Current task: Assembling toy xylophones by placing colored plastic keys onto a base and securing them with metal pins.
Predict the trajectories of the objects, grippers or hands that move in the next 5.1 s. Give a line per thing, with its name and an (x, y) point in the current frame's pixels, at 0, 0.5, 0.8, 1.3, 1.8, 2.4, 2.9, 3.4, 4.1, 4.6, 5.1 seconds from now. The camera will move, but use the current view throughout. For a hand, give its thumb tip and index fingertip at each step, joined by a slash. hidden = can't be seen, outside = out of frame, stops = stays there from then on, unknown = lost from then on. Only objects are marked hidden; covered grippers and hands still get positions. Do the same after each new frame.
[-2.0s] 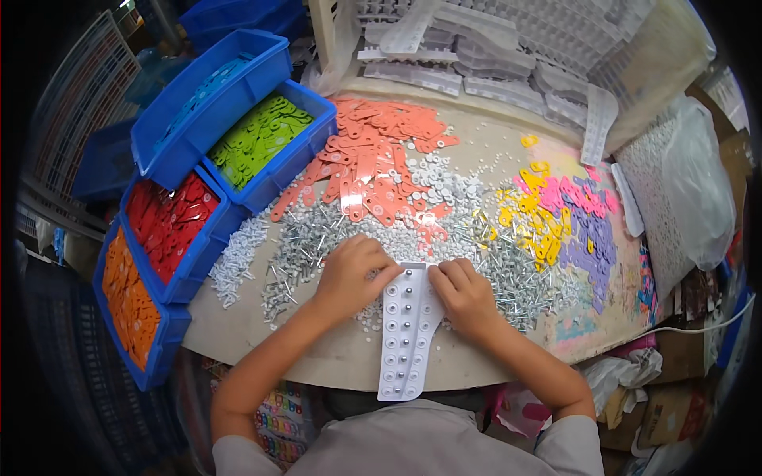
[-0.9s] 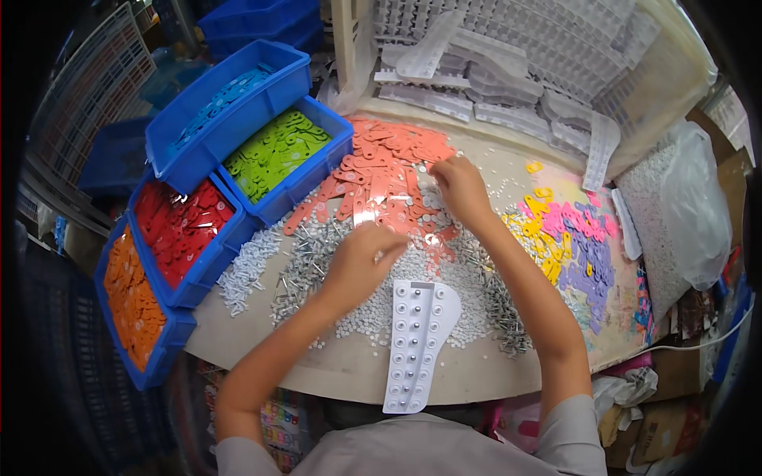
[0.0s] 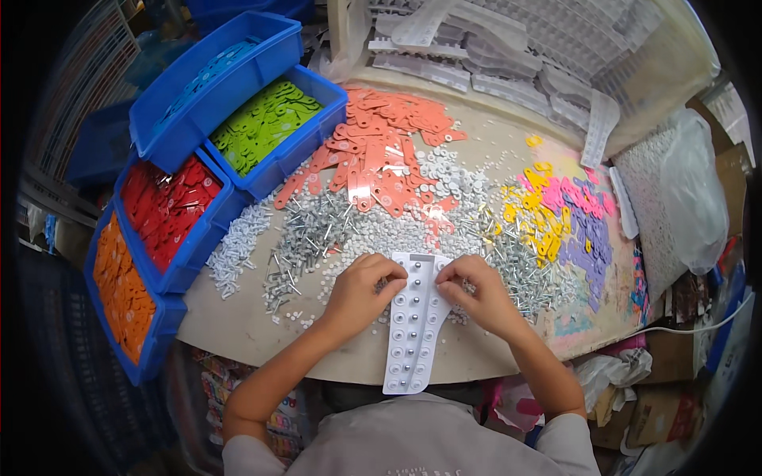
left hand: (402, 284)/(399, 277) (405, 285)/(397, 283) (404, 192)/(398, 191) (415, 158)/(413, 153) (404, 253)/(403, 248) (403, 307)/(400, 300) (395, 292)/(394, 290) (403, 169)/(401, 164) (401, 323)/(405, 317) (399, 321)/(395, 317) (398, 308)/(396, 303)
right hand: (445, 286)/(444, 280) (442, 291)/(441, 283) (463, 274)/(463, 268) (461, 146)/(463, 143) (451, 196)/(452, 189) (437, 305)/(438, 297) (444, 298)/(447, 290) (421, 188)/(429, 187) (450, 318)/(452, 312) (438, 319)/(443, 314) (443, 321)/(444, 314)

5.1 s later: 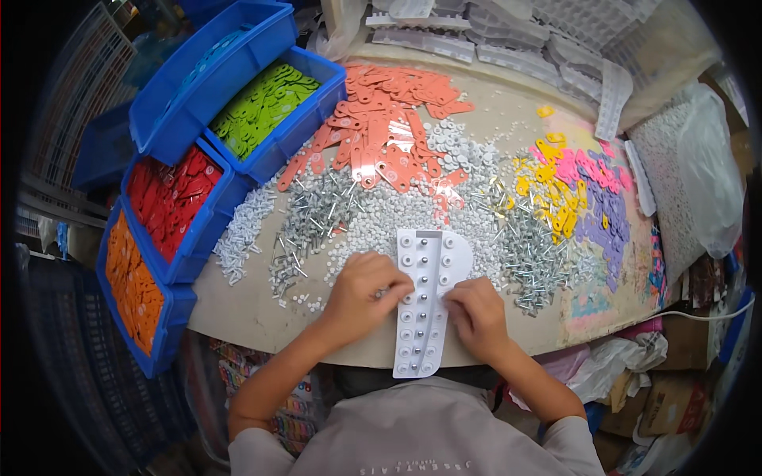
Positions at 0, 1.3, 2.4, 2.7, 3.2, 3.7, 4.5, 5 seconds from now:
left hand: (405, 288)/(403, 282) (439, 165)/(440, 161) (405, 318)/(403, 313) (405, 319)/(402, 313) (393, 296)/(392, 292) (413, 160)/(413, 151) (421, 172)/(419, 166) (409, 339)/(408, 333)
right hand: (454, 301)/(454, 294) (473, 176)/(481, 174) (437, 318)/(442, 313) (437, 318)/(440, 313) (497, 223)/(500, 220) (498, 159)/(504, 158) (509, 169)/(509, 164) (447, 332)/(445, 326)

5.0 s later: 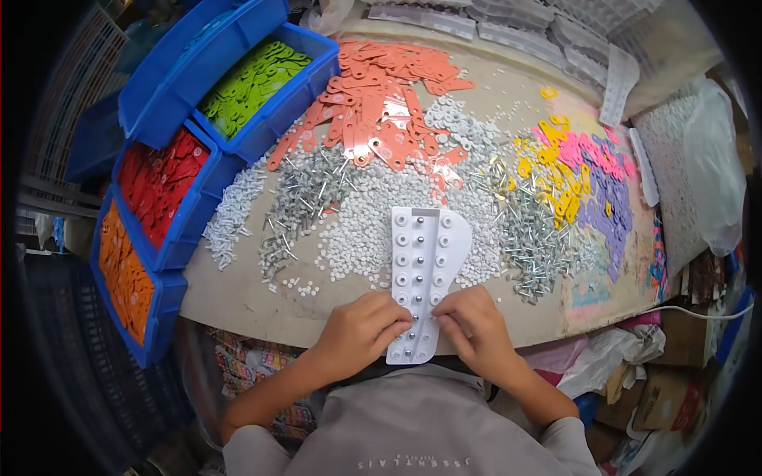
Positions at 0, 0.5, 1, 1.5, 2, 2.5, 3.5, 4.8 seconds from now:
left hand: (404, 325)/(403, 319) (402, 324)/(398, 318) (393, 208)/(388, 204) (444, 140)/(445, 136) (429, 157)/(428, 149) (389, 324)/(389, 317) (400, 339)/(401, 331) (426, 109)/(422, 110)
right hand: (443, 319)/(441, 312) (433, 323)/(434, 316) (471, 281)/(474, 278) (486, 224)/(490, 218) (476, 205)/(477, 198) (446, 140)/(447, 137) (434, 337)/(432, 331) (497, 140)/(499, 138)

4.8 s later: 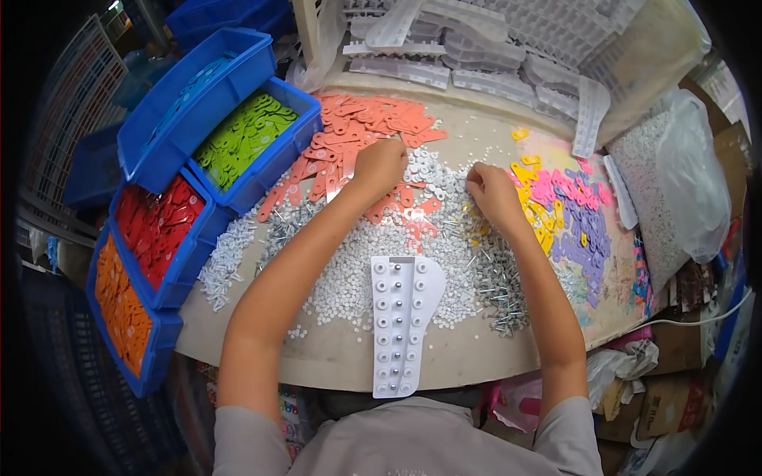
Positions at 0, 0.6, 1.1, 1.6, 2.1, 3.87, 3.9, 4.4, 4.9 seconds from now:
red xylophone key: hidden hidden hidden hidden hidden hidden hidden (186, 184) (292, 294)
left hand: (405, 159)/(401, 160) (401, 156)/(398, 154) (405, 164)/(406, 162) (400, 166)/(400, 163) (383, 383)/(387, 375) (193, 358)/(184, 351) (166, 353)/(158, 347) (143, 328)/(138, 334) (124, 333)/(127, 333)
right hand: (472, 185)/(474, 184) (470, 223)/(475, 221) (458, 303)/(460, 300) (444, 333)/(445, 327) (424, 376)/(425, 372) (200, 231)/(196, 220) (200, 230)/(197, 219) (184, 198)/(191, 190) (307, 303)/(309, 291)

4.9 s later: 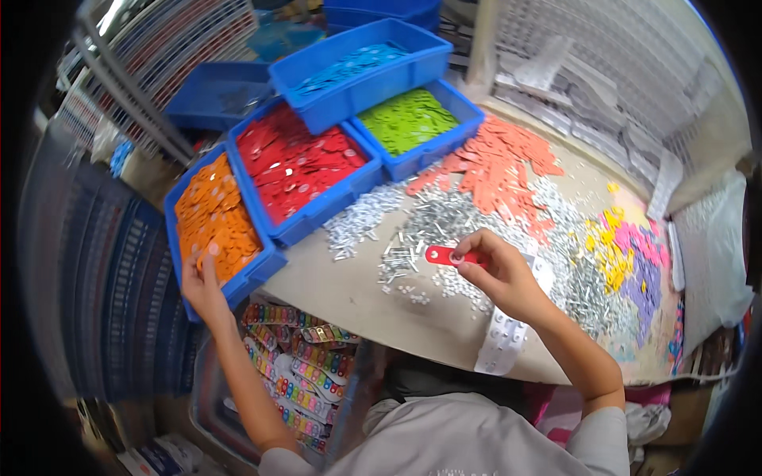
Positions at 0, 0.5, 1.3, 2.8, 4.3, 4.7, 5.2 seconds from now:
orange xylophone key: (207, 255) (455, 287) (514, 260) (522, 262) stops
red xylophone key: (450, 256) (546, 283) (515, 277) (521, 276) stops
blue xylophone key: hidden hidden hidden hidden hidden (342, 64) (325, 19)
green xylophone key: hidden hidden hidden hidden hidden (440, 93) (562, 275)
left hand: (205, 253)/(207, 255) (441, 273)/(444, 268) (503, 257)/(499, 257) (347, 99)/(352, 94) (340, 64)/(340, 69) (342, 63)/(343, 67) (326, 28)/(327, 27)
right hand: (459, 268)/(461, 258) (553, 285)/(549, 286) (516, 279)/(536, 253) (450, 145)/(450, 132) (417, 136)/(418, 132) (439, 104)/(436, 98) (554, 280)/(559, 274)

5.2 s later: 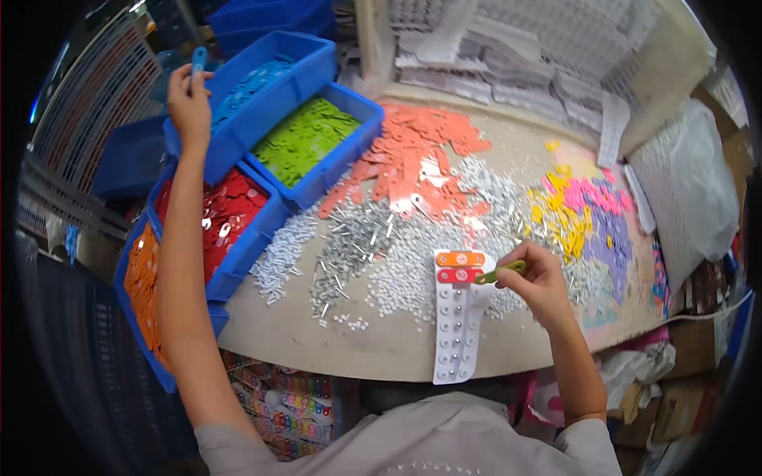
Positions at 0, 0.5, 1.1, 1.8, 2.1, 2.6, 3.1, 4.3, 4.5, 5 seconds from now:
blue xylophone key: (198, 64) (452, 286) (459, 295) stops
green xylophone key: (500, 273) (456, 313) stops
salmon xylophone key: hidden hidden hidden hidden (417, 216) (431, 298) (454, 328) stops
yellow xylophone key: hidden hidden hidden hidden hidden (529, 214) (576, 242) (450, 343) (445, 343) (443, 343)
left hand: (202, 72)/(204, 69) (432, 289)/(427, 283) (445, 297)/(442, 292) (421, 217)/(427, 205) (414, 214)/(410, 207) (424, 296)/(425, 293) (452, 330)/(443, 324) (437, 341)/(423, 312) (431, 343)/(418, 315) (413, 348)/(402, 331)
right hand: (496, 274)/(501, 266) (459, 316)/(469, 310) (457, 310)/(486, 275) (460, 311)/(479, 281) (544, 241)/(543, 234) (532, 222)/(527, 215) (564, 235)/(566, 234) (466, 342)/(474, 338) (466, 342)/(478, 339) (577, 206)/(576, 195)

